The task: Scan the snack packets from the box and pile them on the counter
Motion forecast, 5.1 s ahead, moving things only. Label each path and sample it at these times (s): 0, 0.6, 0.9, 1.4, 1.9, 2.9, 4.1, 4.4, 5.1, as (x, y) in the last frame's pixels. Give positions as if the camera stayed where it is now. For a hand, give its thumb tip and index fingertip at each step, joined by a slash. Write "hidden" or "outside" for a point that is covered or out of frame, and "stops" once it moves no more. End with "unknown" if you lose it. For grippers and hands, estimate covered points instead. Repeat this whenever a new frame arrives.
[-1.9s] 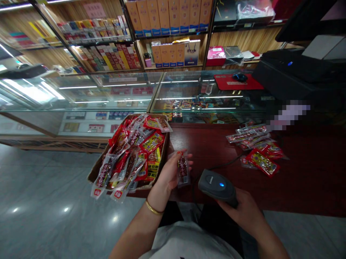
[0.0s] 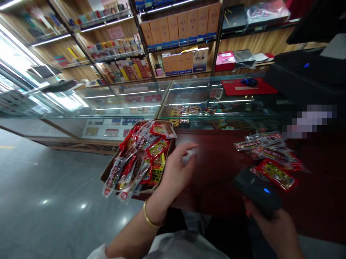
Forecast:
black barcode scanner: (258, 191) (233, 187) (238, 187) (235, 193) (238, 191) (273, 203) (246, 191) (242, 191) (227, 195)
red and yellow snack packet: (157, 149) (161, 148) (179, 150) (188, 164) (193, 167) (252, 131) stops
long clear snack packet: (135, 180) (135, 180) (135, 180) (135, 180) (135, 180) (135, 180) (186, 177) (182, 180) (187, 186)
left hand: (194, 156)/(198, 146) (157, 157)/(155, 151) (162, 159)/(171, 150) (177, 165)/(189, 161) (179, 166)/(192, 163) (230, 154)/(235, 145) (183, 161)/(189, 162) (176, 157)/(190, 166) (179, 162)/(197, 183)
right hand: (246, 202)/(247, 204) (224, 200)/(224, 201) (226, 198)/(229, 204) (231, 205)/(229, 205) (234, 202)/(229, 199) (254, 211)/(254, 213) (232, 202)/(233, 207) (231, 202)/(231, 206) (229, 205)/(222, 195)

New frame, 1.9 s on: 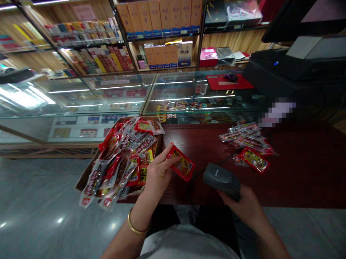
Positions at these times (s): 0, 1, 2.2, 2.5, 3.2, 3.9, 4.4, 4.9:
black barcode scanner: (222, 180) (250, 186) (229, 178) (226, 179) (213, 185) (213, 185) (241, 178) (256, 181)
red and yellow snack packet: (181, 163) (231, 124) stops
long clear snack packet: (119, 183) (119, 183) (174, 173) (170, 178) (176, 182) (176, 182) (200, 157) hidden
left hand: (166, 164)/(179, 158) (215, 146)/(218, 138) (170, 158)/(177, 158) (163, 154)/(177, 162) (166, 159)/(185, 178) (179, 162)/(185, 175) (205, 154)/(206, 152) unknown
right hand: (219, 191)/(216, 189) (236, 195)/(236, 197) (218, 190)/(219, 195) (217, 191)/(217, 194) (216, 194)/(209, 186) (216, 195)/(210, 187) (235, 187)/(233, 188) (245, 189)/(245, 192)

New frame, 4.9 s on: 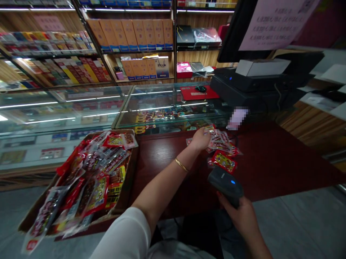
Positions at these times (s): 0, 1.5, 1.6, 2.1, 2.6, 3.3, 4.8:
black barcode scanner: (227, 184) (197, 183) (197, 183) (194, 183) (185, 182) (182, 181) (188, 179)
red and yellow snack packet: (98, 193) (144, 181) (147, 177) (153, 172) (153, 163) (152, 160) (159, 159)
right hand: (217, 193)/(219, 196) (188, 197)/(193, 203) (189, 197)/(193, 202) (188, 196)/(193, 202) (181, 196)/(188, 204) (176, 193)/(179, 193) (183, 190)/(186, 191)

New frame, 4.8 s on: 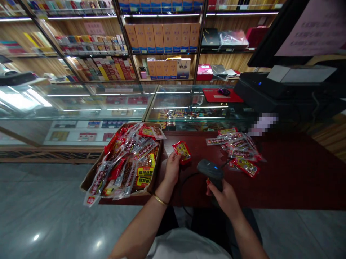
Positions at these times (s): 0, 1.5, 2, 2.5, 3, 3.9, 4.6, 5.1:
black barcode scanner: (211, 172) (197, 172) (196, 174) (214, 179) (205, 177) (209, 176) (203, 185) (213, 183)
clear snack stick packet: (116, 177) (122, 171) (117, 167) (173, 175) (173, 153) (178, 157) (182, 160) (185, 157)
left hand: (183, 153)/(181, 151) (125, 176)/(121, 176) (108, 177)/(109, 173) (174, 174)/(180, 174) (180, 156)/(179, 156) (171, 152)/(180, 154) (172, 153)/(184, 156) (187, 159)/(184, 155)
right hand: (207, 180)/(207, 183) (194, 184)/(197, 189) (193, 186)/(195, 191) (207, 190)/(208, 196) (202, 187)/(202, 191) (205, 186)/(208, 192) (206, 195)/(201, 189) (213, 193)/(210, 190)

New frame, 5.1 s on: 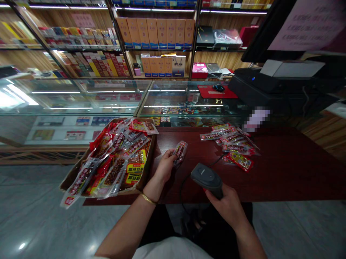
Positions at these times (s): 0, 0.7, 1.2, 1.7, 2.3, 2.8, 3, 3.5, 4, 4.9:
black barcode scanner: (207, 178) (216, 180) (204, 179) (213, 179) (215, 174) (228, 181) (242, 186) (215, 180) (206, 179) (209, 187)
clear snack stick packet: (179, 153) (236, 150) stops
clear snack stick packet: (112, 175) (112, 175) (118, 169) (176, 163) (177, 166) (204, 163) (231, 161) (244, 172) stops
clear snack stick packet: (120, 177) (120, 177) (120, 177) (120, 177) (120, 177) (120, 177) (120, 177) (120, 177) (117, 172) (186, 162)
left hand: (181, 155)/(178, 150) (178, 159)/(184, 152) (116, 174)/(115, 167) (174, 162)/(177, 159) (177, 168)/(178, 164) (202, 163)/(205, 159) (228, 162)/(232, 159) (145, 170)/(150, 163) (122, 180)/(110, 166) (184, 162)/(184, 160)
right hand: (207, 188)/(204, 185) (210, 190)/(213, 193) (199, 191)/(201, 192) (208, 190)/(209, 192) (211, 185)/(216, 192) (221, 191)/(225, 200) (231, 194)/(234, 204) (209, 193)/(213, 201) (200, 191)/(203, 199) (208, 199)/(206, 193)

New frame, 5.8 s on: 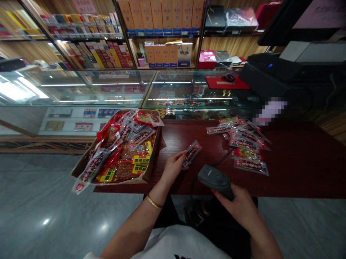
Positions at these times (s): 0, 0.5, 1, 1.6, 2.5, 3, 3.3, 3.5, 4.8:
black barcode scanner: (215, 180) (236, 182) (221, 178) (214, 176) (231, 179) (225, 171) (219, 167) (219, 168) (231, 171)
clear snack stick packet: (191, 153) (231, 129) (235, 123) (235, 123) (235, 123) (235, 123) (235, 123) (235, 123) hidden
yellow-ended spicy strip packet: (133, 158) (133, 158) (133, 158) (130, 159) (175, 150) (185, 151) (185, 151) (185, 151) (243, 128)
left hand: (188, 154)/(189, 151) (228, 131)/(231, 129) (172, 156)/(178, 151) (138, 164)/(142, 164) (170, 152)/(166, 141) (179, 150)/(180, 148) (178, 154)/(180, 149) (179, 153)/(180, 149) (188, 155)/(190, 150)
right hand: (215, 190)/(212, 185) (232, 191)/(231, 193) (216, 189)/(220, 195) (209, 189)/(212, 192) (221, 188)/(222, 194) (216, 180)/(218, 188) (212, 175)/(212, 179) (212, 176)/(212, 181) (221, 180)/(222, 188)

